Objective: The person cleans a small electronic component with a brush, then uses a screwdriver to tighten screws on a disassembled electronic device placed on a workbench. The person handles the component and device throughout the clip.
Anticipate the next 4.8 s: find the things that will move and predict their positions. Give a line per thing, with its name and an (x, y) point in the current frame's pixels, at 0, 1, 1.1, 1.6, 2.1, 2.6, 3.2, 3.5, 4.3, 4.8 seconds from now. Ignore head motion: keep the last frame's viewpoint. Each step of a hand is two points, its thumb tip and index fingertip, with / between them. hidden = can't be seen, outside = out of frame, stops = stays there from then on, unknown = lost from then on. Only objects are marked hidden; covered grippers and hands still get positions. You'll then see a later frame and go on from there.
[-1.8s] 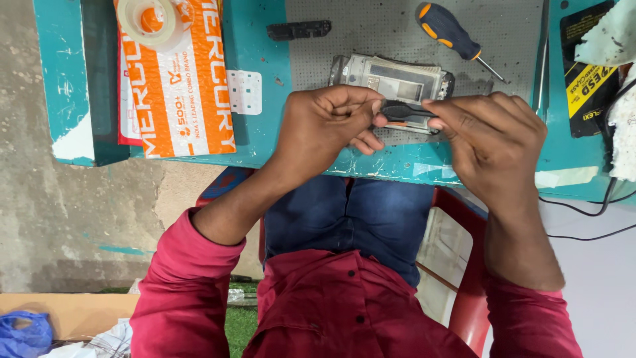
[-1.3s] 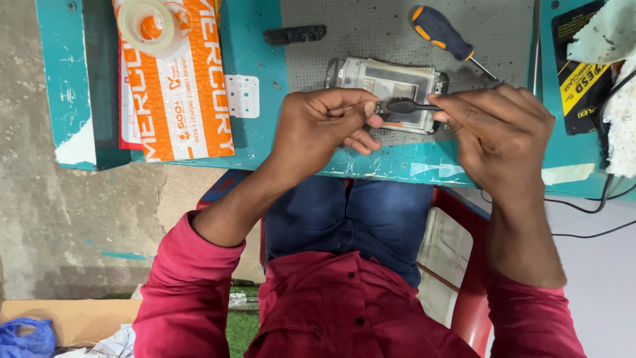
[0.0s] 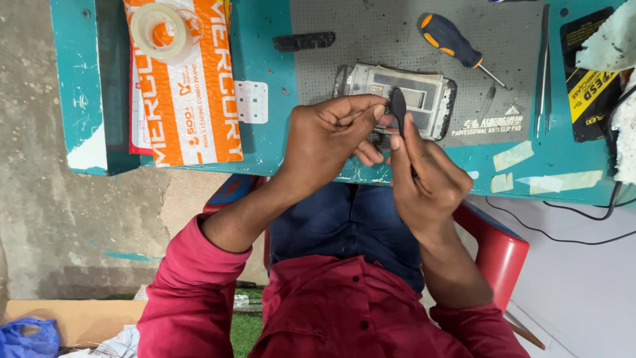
black and green toothbrush: (401, 125) (390, 119) (426, 103) (401, 121) (393, 118) (394, 115) (397, 120) (387, 120) (415, 101) (390, 121)
left hand: (374, 113)/(384, 102) (370, 110)/(379, 102) (369, 109)/(379, 100) (372, 109)/(379, 99) (369, 108)/(377, 99) stops
right hand: (397, 137)/(409, 114) (393, 127)/(404, 104) (416, 113)/(428, 94) (398, 132)/(410, 108) (392, 128)/(404, 105) (392, 124)/(404, 100) (394, 128)/(406, 105) (384, 132)/(395, 109) (408, 118)/(424, 94) (387, 128)/(398, 107)

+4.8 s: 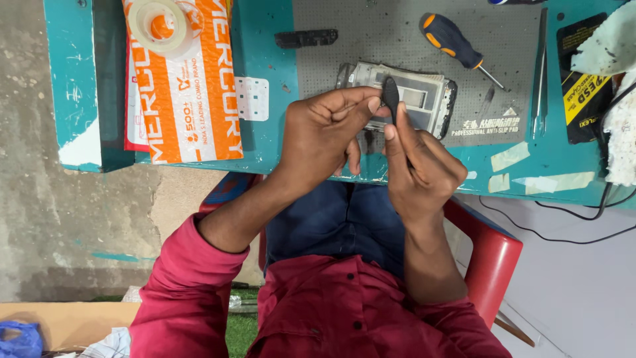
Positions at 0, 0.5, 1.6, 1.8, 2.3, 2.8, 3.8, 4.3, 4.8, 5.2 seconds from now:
black and green toothbrush: (395, 117) (396, 115) (391, 116) (399, 103) (398, 108) (389, 116) (400, 115) (549, 108) (519, 66) (519, 66)
small circuit board: (382, 98) (381, 98) (381, 99) (381, 96) (382, 96) (376, 97) (380, 97) (379, 87) (391, 101) (401, 129)
left hand: (371, 106)/(378, 96) (365, 105)/(374, 95) (366, 105)/(374, 95) (365, 102)/(373, 94) (365, 100)/(375, 91) (366, 101)/(375, 93) (362, 103)/(372, 94) (362, 100)/(371, 83) (375, 117)/(383, 98) (387, 149)/(395, 122)
right hand: (391, 125)/(402, 103) (394, 123)/(405, 102) (390, 126)/(402, 101) (394, 114)/(407, 89) (397, 118)/(410, 96) (390, 121)/(402, 97) (399, 126)/(411, 105) (536, 97)/(571, 79) (430, 133)/(476, 90) (385, 149)/(419, 107)

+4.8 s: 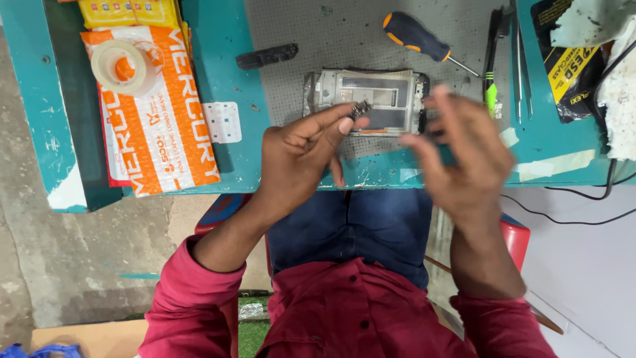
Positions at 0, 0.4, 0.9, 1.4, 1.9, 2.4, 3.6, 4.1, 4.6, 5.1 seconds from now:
small circuit board: (359, 109) (369, 136) (371, 164) (427, 103) (423, 105) (418, 106) (417, 103) (415, 103) stops
left hand: (343, 127)/(352, 106) (361, 156)/(367, 128) (367, 180)/(374, 151) (373, 169)/(377, 139) (371, 171)/(374, 146) (372, 173)/(374, 146) (376, 172)/(385, 145) stops
right hand: (403, 136)/(436, 91) (359, 156)/(380, 115) (375, 182)/(381, 144) (430, 122)/(446, 96) (424, 117)/(431, 96) (415, 126)/(424, 102) (415, 119)/(423, 107) (415, 117)/(424, 110) (435, 103)/(440, 96) (437, 110)/(419, 106)

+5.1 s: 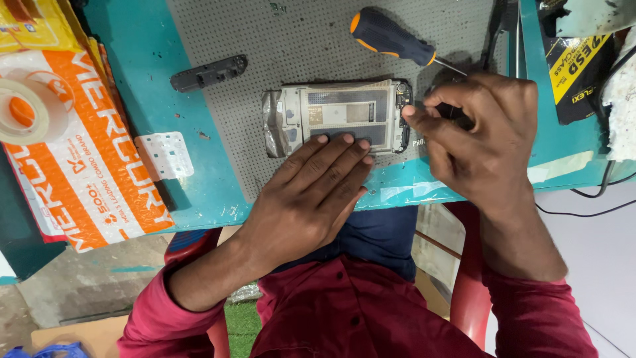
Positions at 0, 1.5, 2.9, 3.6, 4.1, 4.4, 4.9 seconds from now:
black plastic cover strip: (209, 74) (209, 74) (209, 74) (212, 79) (387, 188) (381, 183) (388, 195)
left hand: (360, 194)/(367, 162) (356, 190)/(364, 163) (299, 161)/(305, 141) (210, 97)/(191, 83) (375, 205)/(369, 187) (369, 195)/(372, 178) (374, 209)/(376, 170)
right hand: (429, 116)/(407, 115) (422, 123)/(416, 121) (462, 307)/(475, 275) (468, 345)/(474, 278) (367, 223)/(416, 187) (367, 228)/(403, 179) (381, 242)/(406, 183)

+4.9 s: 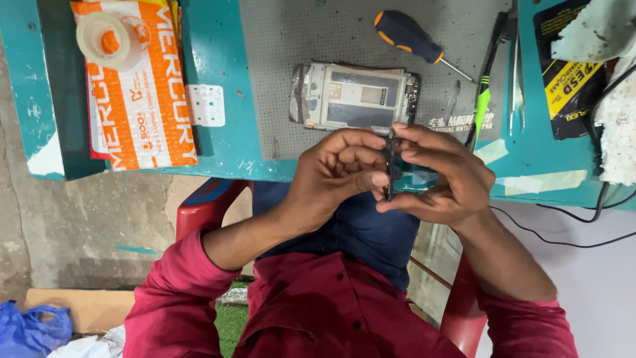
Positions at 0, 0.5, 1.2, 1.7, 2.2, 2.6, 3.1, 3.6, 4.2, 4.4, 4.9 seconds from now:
black and green toothbrush: (483, 94) (484, 100) (433, 171) (485, 135) (500, 131) (532, 117) (490, 143) (506, 128) (496, 129) (486, 143) (502, 146)
black plastic cover strip: (391, 164) (376, 154) (377, 150) (388, 160) (389, 161) (390, 158) (393, 160) (389, 159) (391, 149) (389, 149) (378, 143)
left hand: (377, 175)/(383, 142) (373, 168)/(376, 138) (375, 166)/(375, 131) (382, 176)/(387, 142) (383, 177)/(391, 134) (382, 178)/(390, 134) (383, 179)/(391, 134) (382, 172)/(392, 133) (379, 163)/(389, 132) (379, 163)/(390, 133) (373, 156)/(385, 113)
right hand: (379, 209)/(408, 149) (463, 109)/(496, 92) (429, 179)/(428, 162) (415, 150)/(418, 151) (421, 147)/(426, 150) (454, 126)/(453, 134) (430, 153)/(434, 158) (428, 146)/(440, 143) (418, 156)/(422, 157) (408, 178)/(415, 176) (431, 159)/(449, 153)

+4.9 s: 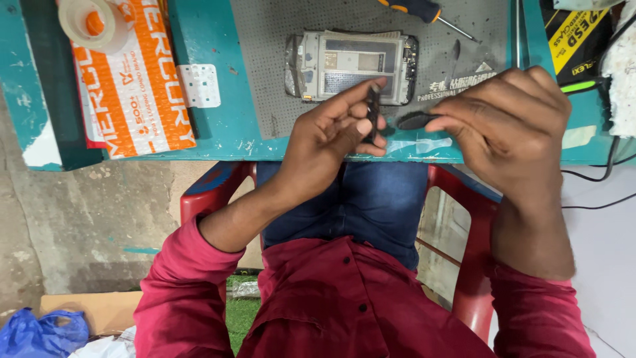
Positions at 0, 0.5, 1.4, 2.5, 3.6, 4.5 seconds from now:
black and green toothbrush: (499, 102) (462, 135) (411, 113) (427, 93) (463, 113) (457, 106)
black plastic cover strip: (373, 112) (329, 124) (337, 155) (336, 148) (347, 142) (354, 147)
left hand: (368, 125)/(377, 80) (327, 94)/(372, 100) (351, 112)/(380, 124) (345, 114)/(381, 128) (343, 110)/(382, 129) (347, 110)/(377, 136)
right hand: (427, 121)/(445, 112) (391, 161)/(411, 147) (358, 137)/(345, 144) (379, 127)/(363, 130) (407, 124)/(399, 129) (405, 123)/(394, 120)

